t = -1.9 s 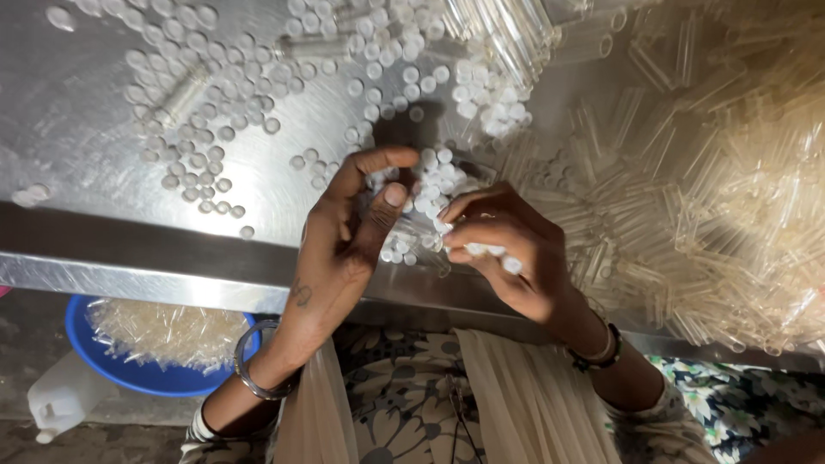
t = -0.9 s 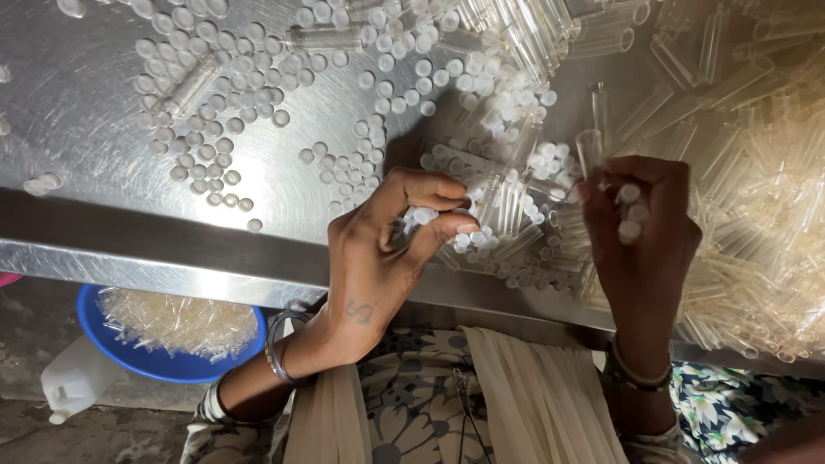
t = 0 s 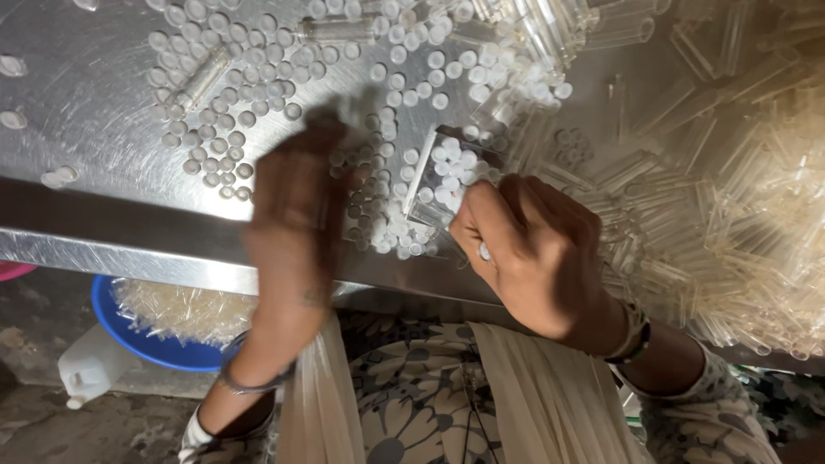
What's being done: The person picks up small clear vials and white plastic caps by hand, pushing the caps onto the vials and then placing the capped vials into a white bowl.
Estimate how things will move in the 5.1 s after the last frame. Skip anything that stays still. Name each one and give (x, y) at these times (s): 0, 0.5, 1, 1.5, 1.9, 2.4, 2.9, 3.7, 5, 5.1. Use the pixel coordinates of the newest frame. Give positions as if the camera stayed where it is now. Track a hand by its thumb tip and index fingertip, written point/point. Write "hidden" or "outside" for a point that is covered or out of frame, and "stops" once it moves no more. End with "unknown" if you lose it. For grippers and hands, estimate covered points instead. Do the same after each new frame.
bunch of capped clear vials: (486, 250) (584, 280) (696, 132) (643, 241) (489, 276) (516, 257) (650, 172) (466, 268) (607, 162) (605, 174)
left hand: (339, 185)/(351, 147) (363, 185)/(377, 164) (463, 242)/(474, 212) (425, 204)/(419, 148) (368, 213)/(438, 134) (377, 173)/(398, 146) (454, 227)/(467, 212) (400, 231)/(433, 207) (445, 223)/(458, 206) (459, 231)/(472, 216)
right hand: (463, 215)/(488, 235) (497, 301)/(533, 252) (653, 125)/(676, 125) (580, 220)/(610, 201) (491, 268)/(493, 236) (458, 255)/(481, 232) (603, 161)/(649, 163) (456, 255)/(473, 228) (575, 153)/(599, 146) (568, 160)/(587, 160)

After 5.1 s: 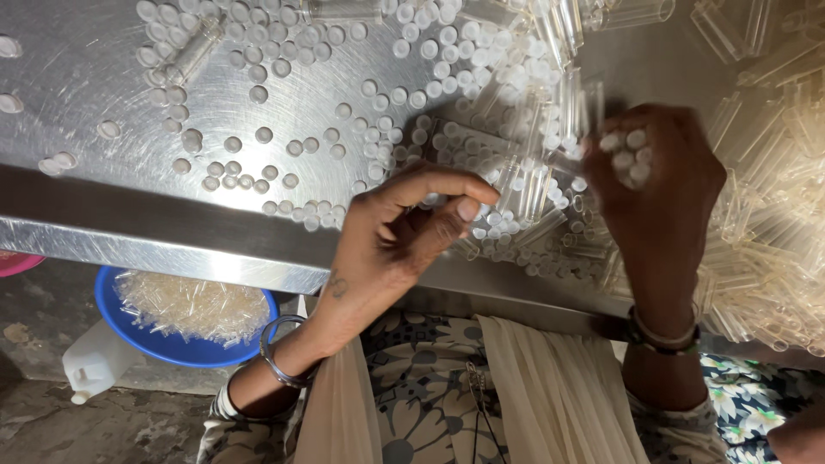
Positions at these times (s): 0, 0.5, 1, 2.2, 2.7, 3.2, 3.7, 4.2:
bunch of capped clear vials: (628, 155) (678, 240) (548, 271) (693, 92) (633, 256) (514, 253) (509, 234) hidden
handful of white plastic caps: hidden (444, 231) (416, 184) (414, 184) hidden hidden hidden hidden
clear vial: (196, 52) (196, 52) (196, 52) (196, 52) (196, 52) (196, 52) (227, 51) (258, 49)
left hand: (475, 211)/(489, 196) (484, 228)/(512, 204) (415, 195)/(449, 162) (453, 182)/(449, 133) (470, 212)/(475, 180) (464, 205)/(451, 156) (318, 96)/(274, 9) (363, 97)/(337, 16)
right hand: (589, 141)/(610, 140) (589, 231)/(613, 214) (498, 267)/(514, 234) (636, 86)/(671, 78) (567, 232)/(594, 202) (477, 242)/(493, 222) (469, 215)/(484, 194) (673, 121)/(705, 89)

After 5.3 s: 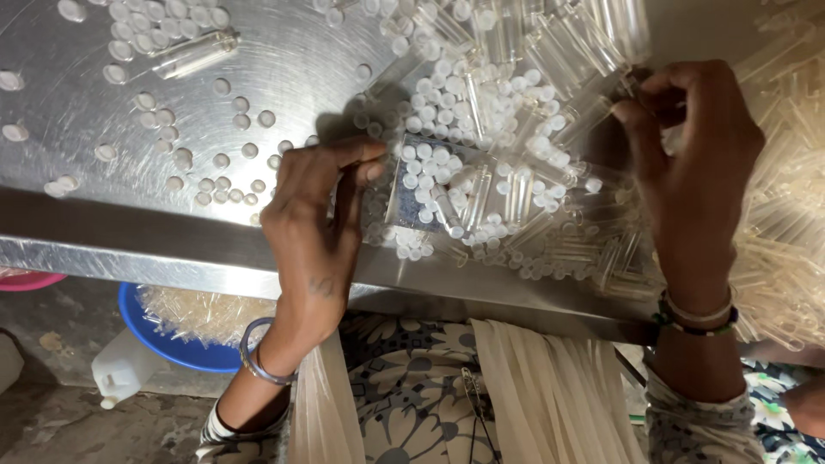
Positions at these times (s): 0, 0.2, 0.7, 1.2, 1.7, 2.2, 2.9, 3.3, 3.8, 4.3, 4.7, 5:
bunch of capped clear vials: (628, 85) (652, 95) (552, 214) (437, 197) (673, 192) (601, 138) (476, 255) (484, 248) (612, 128) (592, 59) (619, 191) (496, 259)
handful of white plastic caps: hidden hidden (401, 249) hidden hidden hidden hidden hidden (371, 175) hidden hidden hidden
left hand: (364, 167)/(378, 148) (427, 204)/(430, 170) (451, 233)/(447, 183) (331, 245)/(330, 164) (339, 181)/(357, 154) (418, 209)/(434, 193) (376, 206)/(403, 183) (361, 191)/(376, 148) (382, 181)/(396, 156) (435, 218)/(454, 199) (440, 245)/(460, 231) (414, 222)/(429, 201)
right hand: (627, 94)/(651, 84) (636, 100)/(652, 76) (540, 208)/(557, 189) (462, 214)/(445, 214) (620, 207)/(629, 192) (589, 144)/(582, 111) (470, 232)/(445, 217) (453, 237)/(438, 220) (595, 101)/(595, 91) (591, 46)/(584, 26) (553, 177)/(571, 156) (481, 236)/(461, 225)

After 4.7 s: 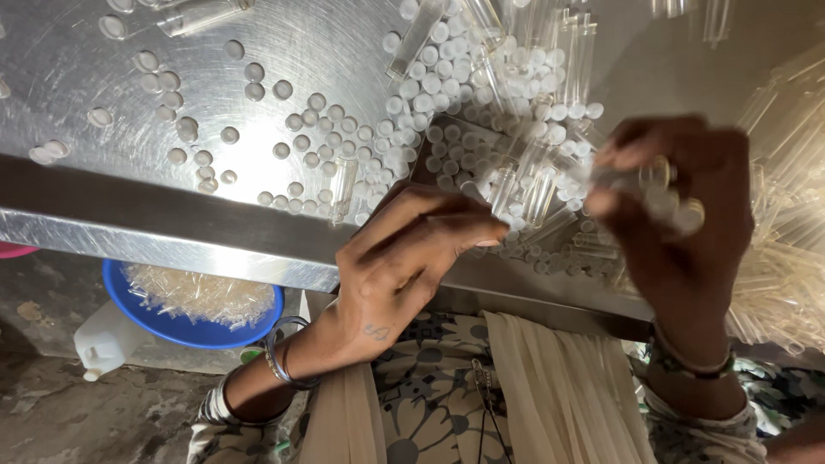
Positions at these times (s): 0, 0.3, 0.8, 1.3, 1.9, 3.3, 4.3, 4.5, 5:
bunch of capped clear vials: (664, 196) (521, 258) (565, 259) (625, 92) (545, 288) (662, 262) (698, 64) (690, 98) (670, 188)
handful of white plastic caps: hidden hidden (393, 190) (427, 221) hidden hidden (378, 130) (393, 165) hidden
clear vial: hidden hidden hidden hidden hidden hidden hidden (329, 114) (334, 92)
left hand: (467, 241)/(492, 227) (440, 215)/(459, 194) (432, 203)/(432, 175) (484, 235)/(491, 204) (381, 176)/(416, 112) (421, 190)/(485, 137) (368, 143)/(388, 119) (402, 168)/(416, 145) (445, 216)/(473, 205)
right hand: (592, 176)/(614, 155) (505, 232)/(488, 221) (522, 212)/(517, 202) (592, 87)/(643, 72) (517, 272)/(522, 236) (575, 212)/(601, 190) (650, 83)/(637, 75) (616, 26)/(629, 14) (577, 156)/(612, 134)

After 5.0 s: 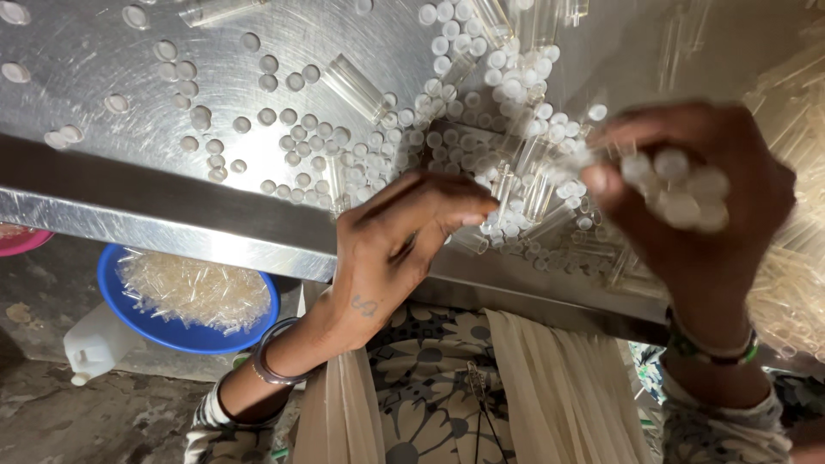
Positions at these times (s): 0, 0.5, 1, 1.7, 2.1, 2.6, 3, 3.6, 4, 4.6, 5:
bunch of capped clear vials: (679, 188) (514, 272) (561, 268) hidden hidden hidden hidden hidden hidden hidden hidden
bunch of capped clear vials: hidden hidden hidden hidden hidden hidden hidden hidden (689, 81) (568, 196) (498, 233)
handful of white plastic caps: hidden hidden hidden hidden hidden hidden hidden (420, 148) (407, 190) hidden hidden
clear vial: (355, 88) (355, 88) (355, 88) (355, 88) (355, 88) (387, 73) (391, 43) stops
left hand: (457, 213)/(486, 202) (434, 229)/(469, 204) (354, 190)/(374, 116) (356, 171)/(376, 129) (468, 176)/(461, 135) (405, 196)/(432, 125) (381, 194)/(418, 124) (424, 158)/(430, 137) (454, 189)/(463, 160) (458, 241)/(499, 203) (471, 245)/(482, 212)
right hand: (589, 157)/(624, 135) (493, 259)/(501, 235) (490, 239)/(516, 207) (584, 137)/(611, 96) (478, 180)/(487, 113) (736, 36)/outside unknown

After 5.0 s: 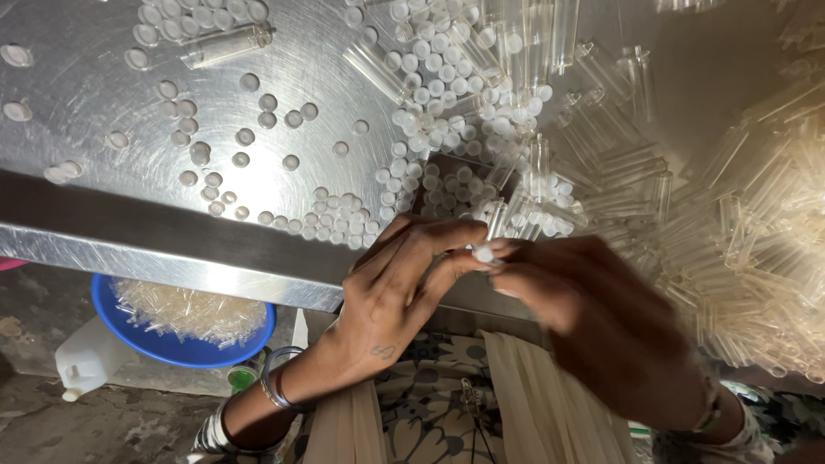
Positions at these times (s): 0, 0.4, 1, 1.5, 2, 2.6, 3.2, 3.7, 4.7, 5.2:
bunch of capped clear vials: (490, 254) (460, 226) (676, 157) (604, 157) (515, 299) (678, 267) (584, 205) (506, 266) (641, 207) (636, 310)
handful of white plastic caps: hidden hidden hidden hidden hidden hidden hidden hidden (421, 256) (402, 213)
left hand: (465, 263)/(474, 232) (349, 254)/(358, 205) (356, 209)/(373, 187) (464, 262)/(478, 244) (409, 221)/(432, 198) (446, 254)/(475, 236) (403, 230)/(442, 169) (373, 192)/(400, 153) (467, 260)/(473, 248) (434, 221)/(443, 202)
right hand: (512, 290)/(513, 282) (475, 254)/(467, 233) (658, 138)/(659, 132) (592, 150)/(595, 112) (496, 272)/(474, 243) (559, 252)/(583, 240) (569, 170)/(559, 145) (499, 259)/(471, 237) (643, 185)/(624, 157) (562, 254)/(569, 253)

